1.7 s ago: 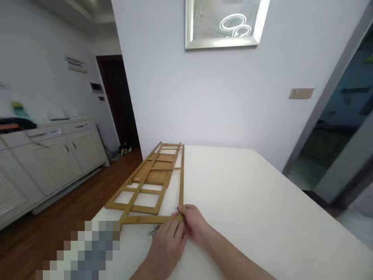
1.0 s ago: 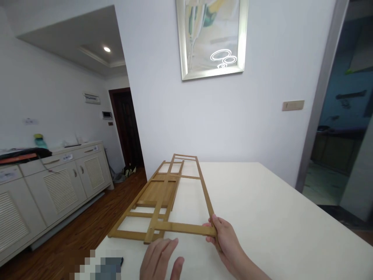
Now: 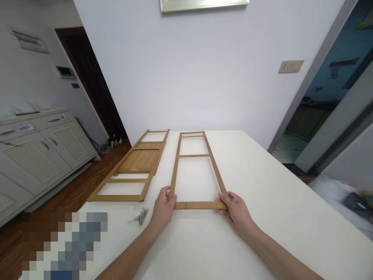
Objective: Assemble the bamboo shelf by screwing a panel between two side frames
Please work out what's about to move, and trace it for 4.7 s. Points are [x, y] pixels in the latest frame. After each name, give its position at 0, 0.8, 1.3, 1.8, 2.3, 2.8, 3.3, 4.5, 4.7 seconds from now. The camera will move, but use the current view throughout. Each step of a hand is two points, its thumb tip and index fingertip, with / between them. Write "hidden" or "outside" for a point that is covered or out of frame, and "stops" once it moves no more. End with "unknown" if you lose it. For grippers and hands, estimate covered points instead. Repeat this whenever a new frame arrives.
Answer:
bamboo side frame: [145, 151] [145, 151] [145, 151] [145, 151] [145, 151] [145, 151] [144, 151] [211, 145] [219, 146]
left hand: [175, 193]/[172, 188] [171, 195]/[170, 190] [178, 204]/[173, 191] [185, 211]/[176, 195] [185, 212]/[176, 195] [148, 188]/[141, 180] [147, 187]/[145, 192] [209, 235]/[204, 211] [194, 218]/[192, 200]
right hand: [218, 191]/[221, 198] [218, 196]/[219, 198] [218, 199]/[218, 193] [216, 201]/[215, 192] [216, 202]/[215, 192] [216, 202]/[215, 193] [216, 201]/[215, 193] [230, 187]/[230, 182] [256, 181]/[253, 184]

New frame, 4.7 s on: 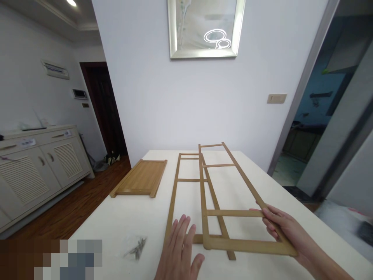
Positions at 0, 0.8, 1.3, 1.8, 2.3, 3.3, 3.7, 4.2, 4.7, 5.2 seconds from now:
bamboo side frame: [220, 167] [232, 175] [228, 175] [227, 175] [226, 175] [228, 173] stops
small clear plastic bag: [135, 247] [135, 247] [135, 247] [135, 247] [135, 247] [135, 247] [135, 247] [135, 247] [142, 242] [149, 236]
left hand: [198, 249]/[196, 226] [185, 239]/[185, 228] [188, 239]/[185, 228] [185, 236]/[186, 227] [184, 234]/[186, 225] [191, 246]/[197, 230] [190, 245]/[198, 230] [181, 231]/[182, 219] unknown
right hand: [260, 206]/[257, 209] [280, 212]/[277, 217] [273, 211]/[269, 209] [272, 212]/[267, 209] [268, 213]/[264, 209] [238, 231]/[231, 213] [239, 232]/[231, 214] [240, 230]/[235, 211] [241, 227]/[237, 211] [236, 233]/[232, 214]

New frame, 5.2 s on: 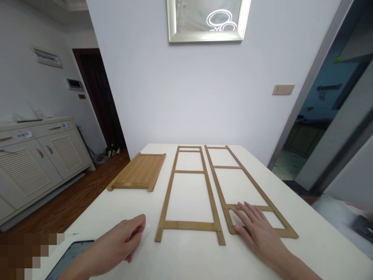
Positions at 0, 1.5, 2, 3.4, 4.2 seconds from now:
small clear plastic bag: [144, 232] hidden [200, 266] stops
right hand: [234, 228]/[230, 209] [255, 227]/[255, 221] [231, 232]/[231, 226] [230, 223]/[230, 218] [221, 223]/[224, 221]

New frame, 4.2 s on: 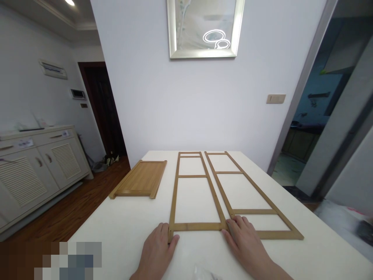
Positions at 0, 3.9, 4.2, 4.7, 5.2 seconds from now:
bamboo side frame: [229, 173] [234, 229] [226, 225] [230, 225] [237, 181]
left hand: [173, 233]/[170, 231] [234, 246]/[233, 255] [218, 236]/[218, 248] [214, 227]/[215, 238] [202, 235]/[204, 227]

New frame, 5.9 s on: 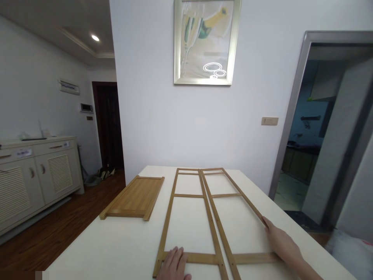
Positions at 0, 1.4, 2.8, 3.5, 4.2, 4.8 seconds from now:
left hand: [181, 268]/[185, 253] outside outside outside outside outside
right hand: [269, 227]/[264, 218] outside outside outside outside outside

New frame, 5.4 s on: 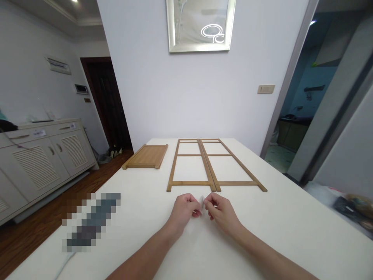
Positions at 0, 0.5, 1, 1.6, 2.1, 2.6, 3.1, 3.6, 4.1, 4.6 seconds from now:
small clear plastic bag: [203, 206] [202, 203] [202, 211] [204, 203] [200, 201] [199, 197] [198, 196] [192, 196] [188, 190] [191, 192]
bunch of metal screws: [202, 210] [202, 205] [201, 217] [199, 203] [203, 205] [207, 208] [211, 206] [208, 208] [212, 209] hidden
left hand: [200, 205]/[198, 206] [197, 201]/[197, 204] [203, 208]/[202, 211] [201, 195]/[198, 200] [197, 190]/[195, 195] [194, 187]/[193, 191] [193, 187]/[191, 191] [202, 200]/[195, 194] [194, 194]/[191, 191] [189, 187]/[191, 190]
right hand: [205, 200]/[207, 207] [203, 198]/[208, 203] [205, 208]/[203, 205] [206, 196]/[206, 193] [204, 200]/[200, 199] [204, 201]/[202, 199] [206, 198]/[206, 196] [203, 200]/[204, 199] [209, 215]/[207, 213] [204, 216]/[201, 218]

